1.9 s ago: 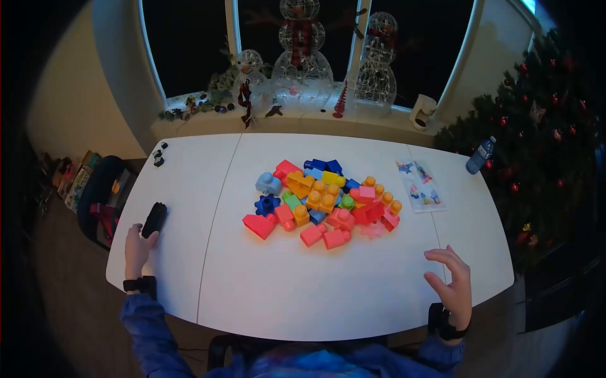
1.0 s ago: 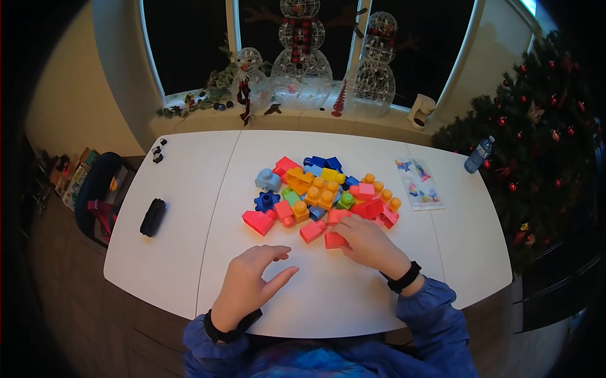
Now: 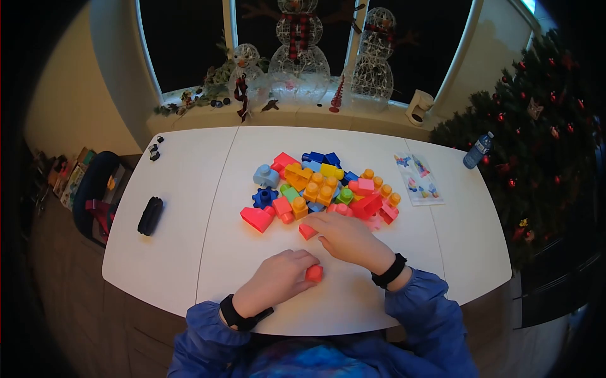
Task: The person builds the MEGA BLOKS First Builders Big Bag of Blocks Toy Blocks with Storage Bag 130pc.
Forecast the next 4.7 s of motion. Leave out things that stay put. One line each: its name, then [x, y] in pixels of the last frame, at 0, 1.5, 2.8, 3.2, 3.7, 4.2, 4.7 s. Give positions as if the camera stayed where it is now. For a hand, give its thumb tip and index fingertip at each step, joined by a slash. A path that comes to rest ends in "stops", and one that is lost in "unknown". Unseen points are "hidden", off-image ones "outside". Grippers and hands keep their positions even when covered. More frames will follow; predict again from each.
pink single-stud block: [308, 230] [322, 270] stops
pink single-stud block: [283, 210] [285, 209] [348, 263] [338, 271] stops
pink single-stud block: [363, 186] [363, 186] [363, 186] [363, 186] [363, 186] [358, 185] [364, 239]
left hand: [315, 284]/[316, 265] [287, 223]/[279, 192] [316, 282]/[316, 257] [313, 278]/[315, 264] [311, 279]/[309, 255] [300, 282]/[295, 260] [299, 281]/[297, 256]
right hand: [320, 240]/[308, 225] [333, 276]/[331, 249] [350, 275]/[349, 257] [336, 280]/[334, 265] [344, 261]/[346, 234] [360, 193]/[358, 181] [368, 253]/[365, 231]

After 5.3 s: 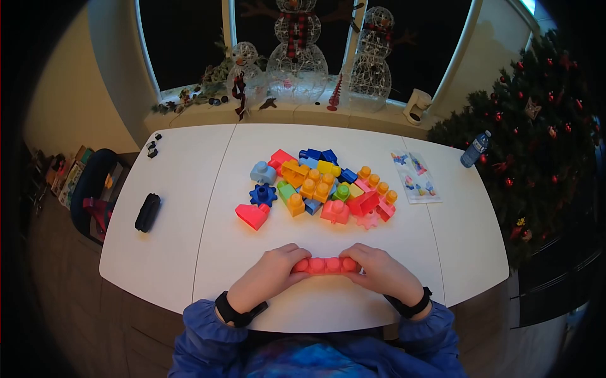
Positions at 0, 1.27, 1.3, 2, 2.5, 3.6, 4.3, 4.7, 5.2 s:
red sloped block: [252, 215] [254, 214] [254, 214] [279, 267] [294, 280] [299, 276] stops
red two-stud block: [280, 160] [280, 160] [280, 160] [280, 160] [280, 160] [280, 160] [285, 159] [285, 155] [306, 191]
left hand: [307, 277]/[309, 258] [258, 228]/[246, 208] [258, 228]/[245, 208] [282, 281]/[283, 256] [291, 290]/[294, 273] [306, 288]/[310, 253] [276, 159]/[286, 156] [274, 159]/[282, 151] [305, 205]/[300, 181]
right hand: [348, 276]/[344, 258] [356, 274]/[358, 254] [357, 274]/[359, 255] [360, 280]/[361, 262] [358, 277]/[359, 254] [347, 268]/[344, 252] [359, 266]/[359, 248] [364, 263]/[365, 246] [351, 251]/[352, 227]

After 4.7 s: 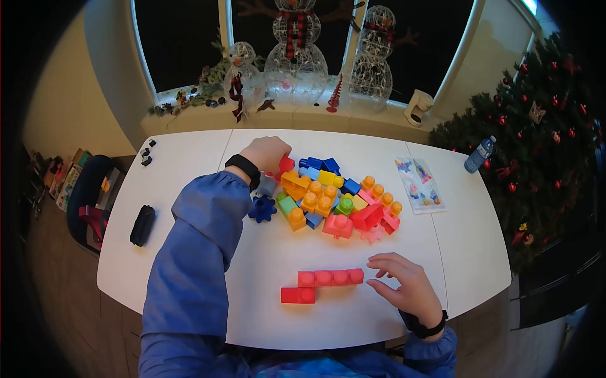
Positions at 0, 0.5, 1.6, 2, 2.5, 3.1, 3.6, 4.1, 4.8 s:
red two-stud block: [285, 164] [309, 212] [331, 300] stops
red sloped block: [367, 217] [367, 217] [367, 217] [367, 217] [362, 223] [318, 264] [339, 276] [380, 290] [363, 297]
left hand: [273, 169]/[281, 159] [307, 227]/[302, 199] [297, 305]/[308, 271] [300, 306]/[307, 271] [306, 300]/[305, 268] [320, 267]/[312, 246] [329, 286]/[324, 257] [314, 308]/[310, 261] [307, 309]/[307, 267]
right hand: [370, 283]/[371, 266] [357, 274]/[359, 251] [339, 306]/[344, 292] [354, 288]/[358, 267] [372, 227]/[364, 218] [335, 279]/[334, 272] [343, 290]/[343, 258] [385, 298]/[383, 280] [368, 303]/[363, 273]

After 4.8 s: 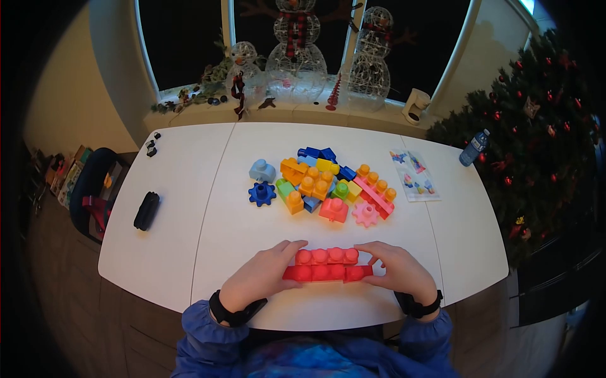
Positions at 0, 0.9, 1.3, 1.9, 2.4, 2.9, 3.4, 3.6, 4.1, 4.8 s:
long orange four-stud block: [377, 182] [377, 182] [377, 182] [386, 178] [334, 233] [328, 248] [328, 250] stops
left hand: [304, 287]/[304, 245] [303, 284]/[307, 245] [296, 276]/[291, 239] [291, 270]/[288, 246] [298, 254]/[297, 219] [302, 259]/[306, 240] [300, 263]/[306, 244] [300, 264]/[306, 246] [303, 263]/[306, 241] [292, 258]/[291, 239]
right hand: [364, 281]/[358, 251] [359, 280]/[355, 250] [394, 200]/[397, 190] [398, 193]/[404, 188] [366, 246]/[367, 230] [357, 257]/[357, 243] [355, 260]/[355, 246] [354, 262]/[353, 248] [370, 231]/[376, 217] [382, 213]/[394, 211]

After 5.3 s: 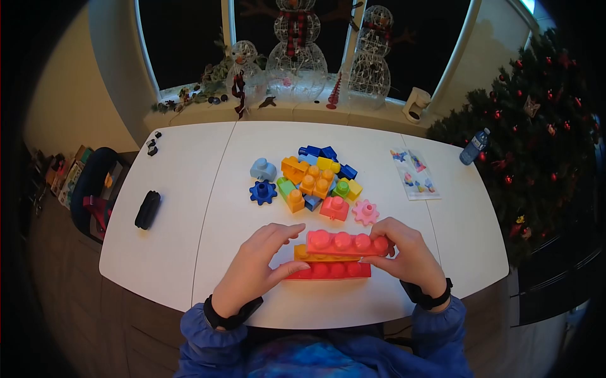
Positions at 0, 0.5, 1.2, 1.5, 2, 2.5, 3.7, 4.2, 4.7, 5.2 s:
red sloped block: [299, 273] [299, 273] [299, 273] [287, 271] [287, 268] [286, 271] [286, 271] [286, 271] [286, 271] [284, 266]
long pink four-stud block: [347, 244] [329, 269] [329, 269] [329, 269] [329, 268] [329, 266] [329, 266] [329, 266] [329, 266] [324, 265]
orange single-stud block: [294, 200] [294, 200] [294, 200] [294, 200] [294, 200] [294, 200] [295, 200] [301, 243] stops
left hand: [305, 266]/[303, 230] [303, 280]/[303, 263] [299, 280]/[301, 267] [303, 281]/[302, 255] [306, 278]/[303, 242] [324, 169]/[323, 158] [296, 207]/[297, 192] [298, 256]/[307, 234] [300, 263]/[307, 232] [299, 276]/[298, 231]
right hand: [366, 259]/[373, 238] [356, 278]/[356, 263] [356, 278]/[357, 267] [355, 278]/[357, 254] [348, 277]/[350, 243] [349, 276]/[349, 243] [348, 276]/[349, 243] [346, 275]/[348, 242] [344, 274]/[345, 239] [344, 273]/[343, 237]

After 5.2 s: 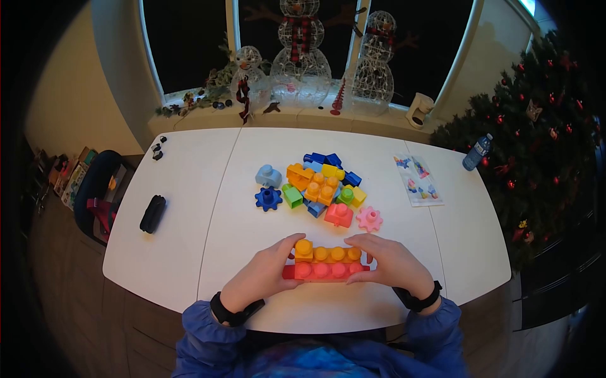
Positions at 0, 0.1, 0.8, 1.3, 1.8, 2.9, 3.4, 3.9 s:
long orange four-stud block: [329, 254] [329, 254] [329, 254] [329, 254] [335, 255] [338, 253] [345, 255] [353, 256]
long pink four-stud block: [329, 271] [330, 271] [330, 271] [330, 271] [335, 270] [334, 272] [334, 272] [303, 271]
orange two-stud block: [328, 190] [328, 190] [331, 187] [321, 259] stops
orange two-stud block: [314, 186] [314, 186] [314, 186] [314, 186] [314, 186] [316, 186] [344, 254] [339, 261]
right hand: [348, 279]/[348, 243] [345, 255]/[348, 219] [330, 204]/[334, 171] [325, 279]/[319, 240] [322, 281]/[321, 245] [314, 201]/[315, 172] [349, 272]/[339, 233] [341, 278]/[331, 241]

